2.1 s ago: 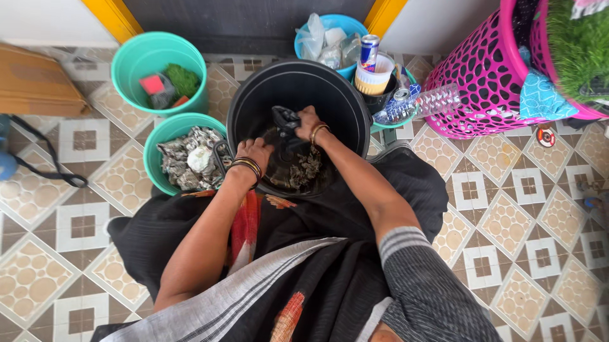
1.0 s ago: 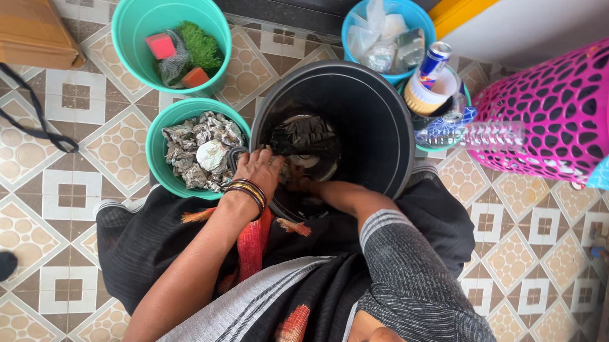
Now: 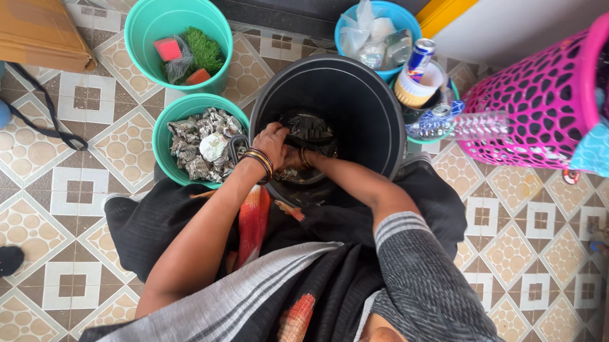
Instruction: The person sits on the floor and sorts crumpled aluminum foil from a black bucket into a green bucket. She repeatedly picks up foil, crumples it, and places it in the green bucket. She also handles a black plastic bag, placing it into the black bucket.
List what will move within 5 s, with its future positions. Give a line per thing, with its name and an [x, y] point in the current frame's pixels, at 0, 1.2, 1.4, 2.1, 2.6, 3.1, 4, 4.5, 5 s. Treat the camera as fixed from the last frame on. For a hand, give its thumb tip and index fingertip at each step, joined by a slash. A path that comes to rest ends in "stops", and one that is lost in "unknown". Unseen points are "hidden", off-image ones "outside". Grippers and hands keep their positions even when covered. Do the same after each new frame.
handful of crumpled aluminum foil: [288, 172] [286, 164] [282, 166] [282, 168] [282, 168] [289, 166] [288, 157] [287, 148] [288, 125]
small crumpled foil scrap: hidden hidden [246, 126] [222, 120] [227, 127] hidden hidden hidden hidden
left hand: [285, 146]/[287, 128] [262, 126]/[265, 120] [251, 122]/[254, 116] [220, 120]/[219, 109] [238, 124]/[232, 117] [271, 132]/[271, 128] [269, 123]/[292, 128] [279, 116]/[288, 125] [287, 106]/[299, 109]
right hand: [277, 170]/[272, 166] [284, 152]/[286, 146] [279, 149]/[277, 140] [273, 153]/[271, 140] [272, 152]/[273, 141] [284, 145]/[283, 138] [288, 138]/[283, 133] [288, 98]/[282, 105] [286, 140]/[293, 140]

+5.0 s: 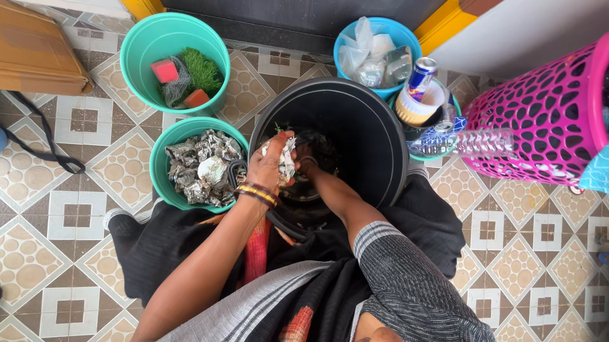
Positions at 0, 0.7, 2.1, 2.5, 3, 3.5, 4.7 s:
handful of crumpled aluminum foil: [283, 158] [278, 157] [295, 157] [297, 156] [297, 157] [295, 161] [284, 149]
left hand: [282, 133]/[294, 134] [271, 128]/[289, 131] [292, 131]/[305, 132] [294, 130]/[307, 132] [294, 131]/[306, 132] [293, 137]/[300, 146] [281, 142]/[288, 139]
right hand: [283, 157]/[290, 156] [277, 167]/[281, 166] [296, 183]/[293, 182] [308, 169]/[305, 167] [322, 163]/[318, 160] [315, 154]/[310, 150] [282, 161]/[295, 138]

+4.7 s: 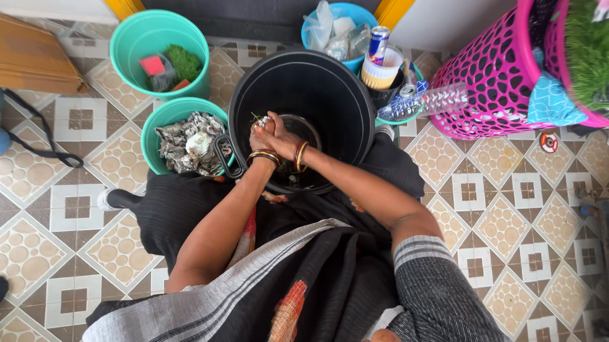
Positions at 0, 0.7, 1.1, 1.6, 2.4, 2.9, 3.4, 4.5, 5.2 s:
handful of crumpled aluminum foil: [264, 123] [283, 120] [281, 116] [264, 114] [227, 107] [239, 112] [263, 116] [261, 122] [232, 106]
left hand: [261, 118]/[267, 116] [293, 111]/[289, 108] [289, 107]/[287, 104] [270, 106]/[266, 104] [235, 100]/[231, 102] [246, 106]/[240, 103] [244, 109]/[250, 100] [235, 109]/[256, 105] [210, 103]/[218, 98]
right hand: [260, 130]/[273, 114] [273, 157]/[275, 153] [268, 143]/[266, 139] [267, 117]/[264, 112] [240, 113]/[233, 108] [256, 101]/[240, 94] [256, 112]/[252, 106] [252, 119]/[255, 117] [224, 108]/[226, 101]

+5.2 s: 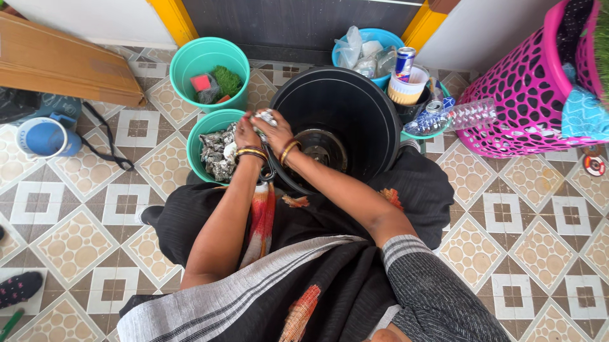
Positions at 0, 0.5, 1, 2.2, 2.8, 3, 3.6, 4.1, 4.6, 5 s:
black plastic bag: [321, 174] [321, 174] [321, 174] [321, 174] [311, 160] [307, 155] [295, 139] [240, 95] [164, 92] [149, 94]
handful of crumpled aluminum foil: [263, 119] [234, 122] [228, 136] [238, 132] [238, 132] [238, 132] hidden hidden hidden hidden
left hand: [244, 116]/[251, 112] [217, 115]/[220, 106] [211, 125]/[214, 120] [300, 164]/[303, 152] [293, 142]/[294, 123] [292, 142]/[293, 122] [285, 142]/[280, 112] [241, 102]/[224, 92] [158, 92]/[145, 96] [141, 109]/[121, 117]
right hand: [256, 120]/[258, 114] [225, 114]/[230, 109] [228, 134]/[230, 126] [318, 166]/[310, 162] [299, 167]/[295, 164] [296, 155]/[293, 151] [303, 134]/[301, 127] [253, 71]/[250, 66] [173, 114]/[172, 82] [159, 99]/[164, 90]

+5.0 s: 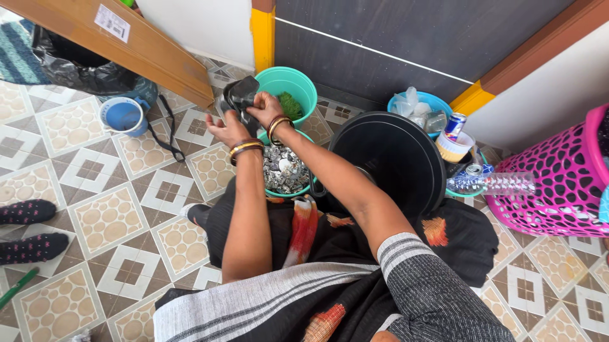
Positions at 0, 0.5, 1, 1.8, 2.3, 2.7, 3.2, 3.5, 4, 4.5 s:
black plastic bag: [240, 101] [243, 116] [239, 132] [348, 131] [379, 156] [380, 190] [374, 164] [386, 151] [359, 204] [386, 188]
left hand: [230, 111]/[209, 113] [210, 113]/[188, 108] [266, 105]/[266, 95] [338, 133]/[328, 113] [353, 168]/[360, 159] [364, 155]/[359, 170] [361, 164]/[369, 152] [360, 159]/[354, 149] [368, 169]/[362, 160] [376, 167]/[372, 151]
right hand: [243, 107]/[250, 101] [256, 134]/[241, 121] [242, 129]/[238, 121] [361, 145]/[355, 131] [401, 169]/[391, 155] [390, 182]/[370, 174] [372, 185]/[375, 172] [390, 156]/[389, 154] [363, 201]/[361, 190] [395, 160]/[410, 155]

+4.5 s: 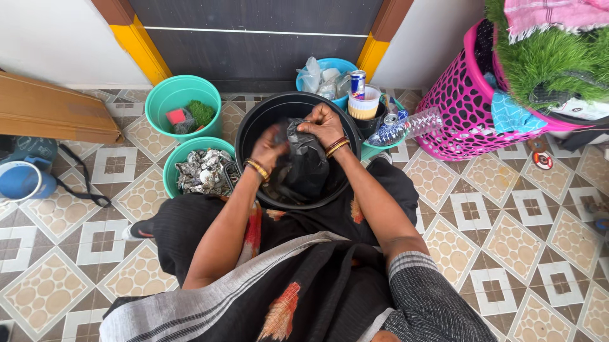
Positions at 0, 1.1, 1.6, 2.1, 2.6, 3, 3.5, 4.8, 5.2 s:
black plastic bag: [303, 157] [267, 148] [296, 138] [307, 127] [320, 119] [305, 129] [315, 118] [294, 115] [302, 116]
left hand: [286, 140]/[282, 126] [330, 160]/[315, 142] [306, 147]/[295, 140] [307, 129]/[304, 116] [316, 118]/[319, 121] [335, 112]/[328, 110] [318, 115]/[319, 107] [304, 115]/[303, 114] [301, 115]/[303, 110]
right hand: [300, 127]/[312, 118] [312, 120]/[321, 117] [324, 133]/[328, 110] [326, 129]/[331, 103] [341, 114]/[350, 97] [333, 119]/[333, 109] [339, 110]/[349, 107] [322, 120]/[321, 112] [334, 119]/[335, 115]

